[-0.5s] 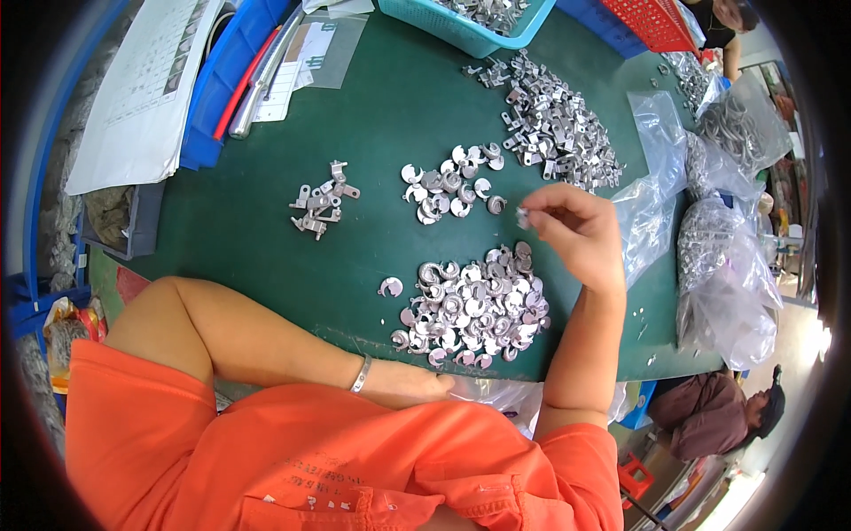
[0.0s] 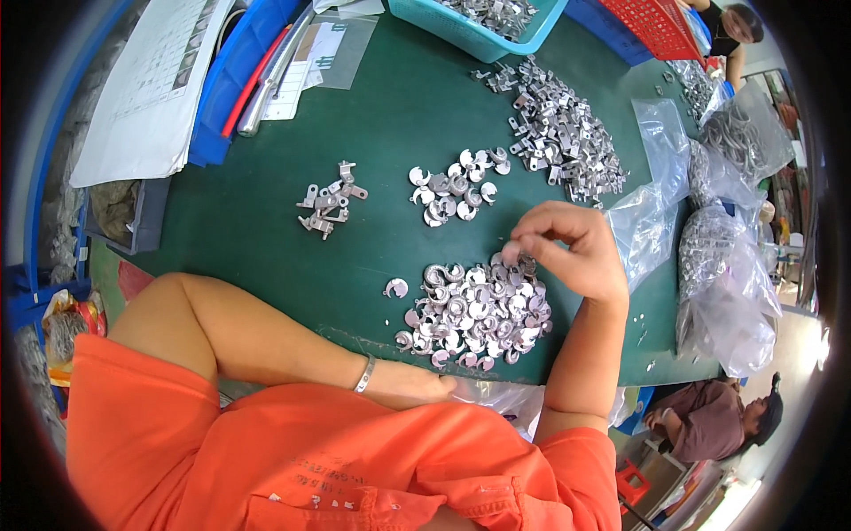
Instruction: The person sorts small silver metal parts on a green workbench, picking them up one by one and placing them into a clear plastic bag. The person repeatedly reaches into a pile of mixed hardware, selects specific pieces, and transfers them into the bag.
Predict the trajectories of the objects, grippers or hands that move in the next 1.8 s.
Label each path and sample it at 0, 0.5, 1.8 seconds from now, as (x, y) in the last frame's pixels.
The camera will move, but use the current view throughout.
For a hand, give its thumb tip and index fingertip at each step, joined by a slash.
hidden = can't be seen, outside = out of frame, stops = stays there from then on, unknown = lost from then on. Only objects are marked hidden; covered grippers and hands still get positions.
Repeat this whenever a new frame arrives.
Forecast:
left hand: (436, 407)/(435, 393) (437, 408)/(436, 394) (452, 400)/(439, 397)
right hand: (524, 232)/(518, 220) (494, 220)/(493, 208) (477, 194)/(472, 172)

